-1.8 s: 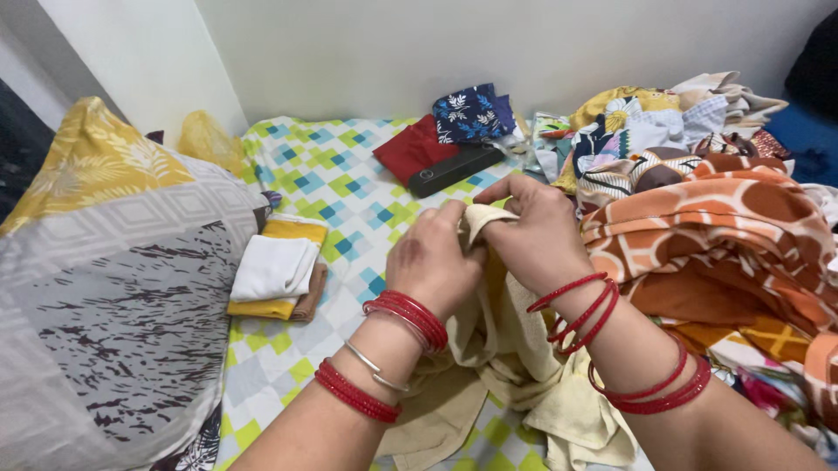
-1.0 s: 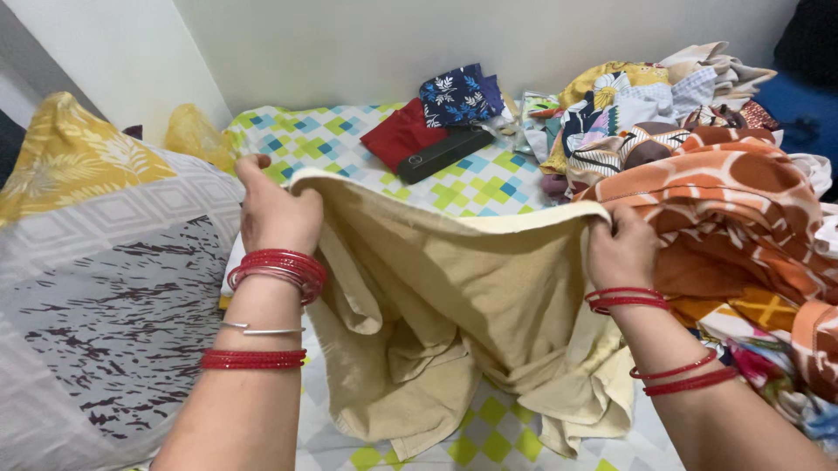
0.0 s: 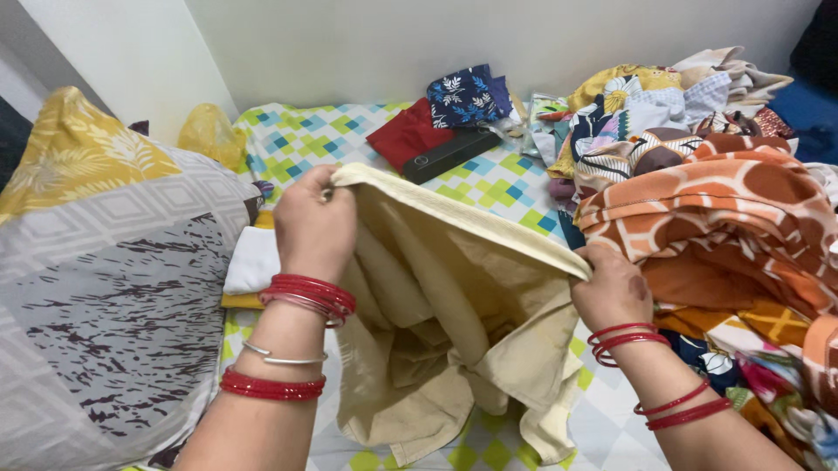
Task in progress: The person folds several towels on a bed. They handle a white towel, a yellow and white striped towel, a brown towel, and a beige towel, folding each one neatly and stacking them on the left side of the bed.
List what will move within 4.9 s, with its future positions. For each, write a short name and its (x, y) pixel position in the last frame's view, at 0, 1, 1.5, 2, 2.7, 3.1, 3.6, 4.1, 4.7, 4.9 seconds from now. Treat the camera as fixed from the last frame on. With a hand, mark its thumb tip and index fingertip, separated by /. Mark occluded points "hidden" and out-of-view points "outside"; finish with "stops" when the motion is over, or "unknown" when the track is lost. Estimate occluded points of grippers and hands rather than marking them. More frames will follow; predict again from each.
beige towel with yellow stripes: (458, 307) (481, 336) (468, 311) (450, 317) (460, 339) (461, 330) (461, 331) (456, 335) (450, 350) (437, 357)
left hand: (344, 185)/(346, 174) (451, 238)/(448, 235) (409, 225)/(402, 214) (365, 185)/(379, 178) (444, 206)/(447, 205) (447, 198)/(450, 194) (453, 205)/(451, 179) (443, 206)/(440, 183) (446, 224)/(447, 204) (455, 245)/(442, 226)
right hand: (575, 268)/(573, 253) (518, 248)/(509, 214) (580, 201)/(561, 197) (553, 191)/(536, 201) (469, 201)/(469, 189) (471, 200)/(472, 186) (473, 199)/(467, 186) (473, 201)/(457, 190) (458, 235)/(462, 215) (463, 239)/(461, 228)

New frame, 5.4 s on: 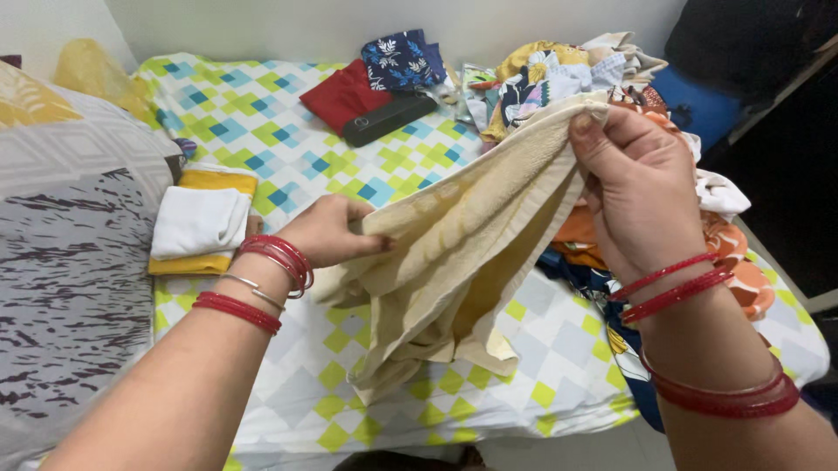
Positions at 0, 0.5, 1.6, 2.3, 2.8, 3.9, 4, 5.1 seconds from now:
beige towel with yellow stripes: (452, 255) (504, 332) outside outside outside outside outside outside
left hand: (390, 250)/(382, 240) (366, 416)/(348, 410) outside outside outside unknown
right hand: (582, 124)/(565, 126) (685, 233)/(652, 225) outside (597, 347)/(591, 347) (609, 315)/(603, 306) (662, 287)/(655, 281) (660, 283)/(652, 278) (590, 333)/(587, 320)

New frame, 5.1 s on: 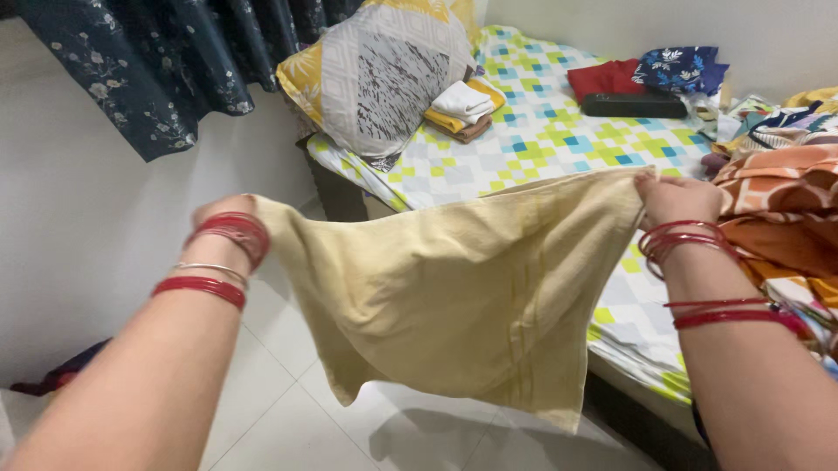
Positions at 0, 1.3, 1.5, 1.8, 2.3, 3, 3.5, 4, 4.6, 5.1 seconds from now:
beige towel with yellow stripes: (458, 288) (454, 378) (459, 350) (477, 300) (502, 326) (546, 311) (549, 302) (552, 266) (571, 228) (542, 182)
left hand: (267, 189)/(270, 200) (470, 239)/(472, 252) (461, 232)/(462, 244) (406, 236)/(412, 220) (421, 298)/(410, 302) (395, 268)/(393, 259) (392, 238)/(390, 227) (393, 147)/(413, 146) (422, 84)/(405, 80) (474, 25)/(469, 29)
right hand: (634, 174)/(644, 181) (471, 270)/(476, 258) (498, 255)/(484, 238) (557, 224)/(545, 209) (594, 241)/(587, 228) (690, 217)/(690, 201) (706, 219)/(705, 199) (772, 202)/(766, 182) (809, 119)/(799, 106) (724, 74)/(705, 77)

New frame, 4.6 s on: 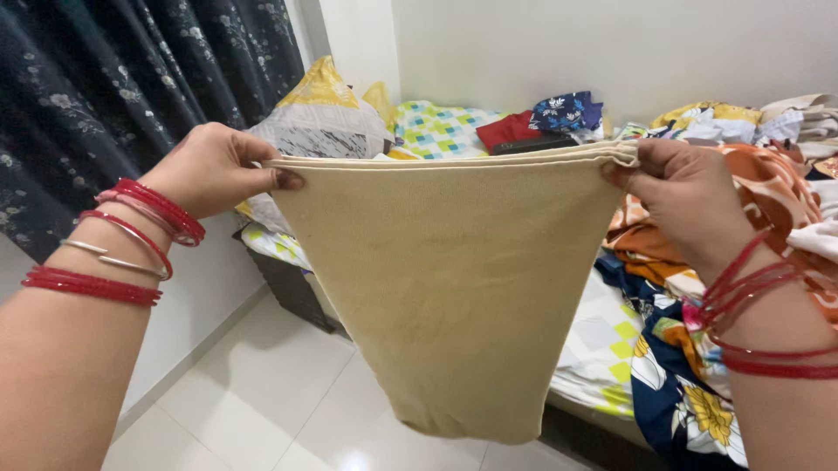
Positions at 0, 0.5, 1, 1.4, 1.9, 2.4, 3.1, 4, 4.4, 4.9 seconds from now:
beige towel with yellow stripes: (452, 288) (444, 241) (493, 68) (504, 237) (518, 288) (503, 263) (505, 274) (508, 272) (507, 271) (505, 265)
left hand: (295, 185)/(282, 182) (357, 118)/(355, 121) (378, 65)/(377, 58) (416, 272)/(424, 269) (438, 333)/(445, 330) (445, 250)/(447, 245) (469, 268)/(425, 256) stops
right hand: (612, 170)/(604, 159) (568, 130)/(557, 133) unknown

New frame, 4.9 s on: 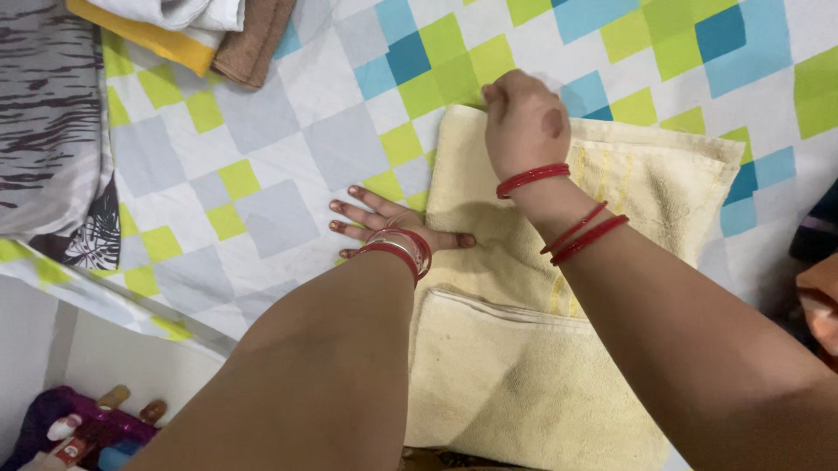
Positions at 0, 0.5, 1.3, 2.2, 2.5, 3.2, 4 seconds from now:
left hand: (472, 233)/(344, 188) (469, 233)/(341, 189) (465, 234)/(340, 189) (462, 233)/(340, 189) (464, 234)/(341, 190) (465, 236)/(342, 190) (595, 184)/(611, 136)
right hand: (486, 90)/(494, 99) (558, 159)/(579, 142) (603, 185)/(646, 169) (708, 187)/(753, 173) (724, 188)/(761, 163) (709, 192)/(718, 166) (726, 183)/(696, 161)

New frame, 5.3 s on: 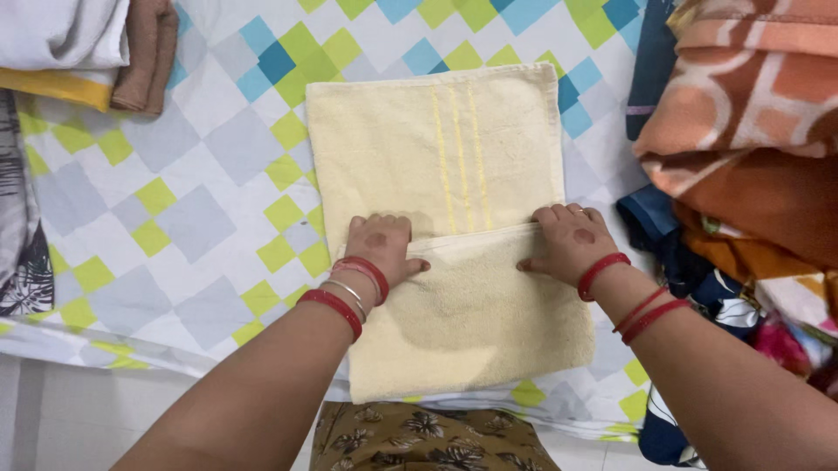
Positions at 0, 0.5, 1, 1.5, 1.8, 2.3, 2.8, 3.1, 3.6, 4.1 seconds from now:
beige towel with yellow stripes: (452, 233) (449, 267) (451, 207) (440, 217) (442, 221) (455, 244) (442, 285) (440, 228) (437, 194) (452, 208)
left hand: (427, 268)/(406, 240) (377, 312)/(379, 288) (321, 126)/(299, 85) (368, 319)/(336, 313) (368, 344)/(353, 342) (361, 344)/(355, 340) (349, 407)/(345, 380) (311, 228)/(298, 226) (335, 186)/(324, 204) (344, 214)/(361, 199)
right hand: (521, 265)/(533, 219) (564, 293)/(566, 262) (592, 114)/(613, 80) (532, 293)/(572, 276) (546, 305)/(563, 295) (579, 309)/(580, 298) (585, 312)/(588, 311) (576, 146)/(579, 172) (539, 139)/(573, 131) (567, 178)/(565, 186)

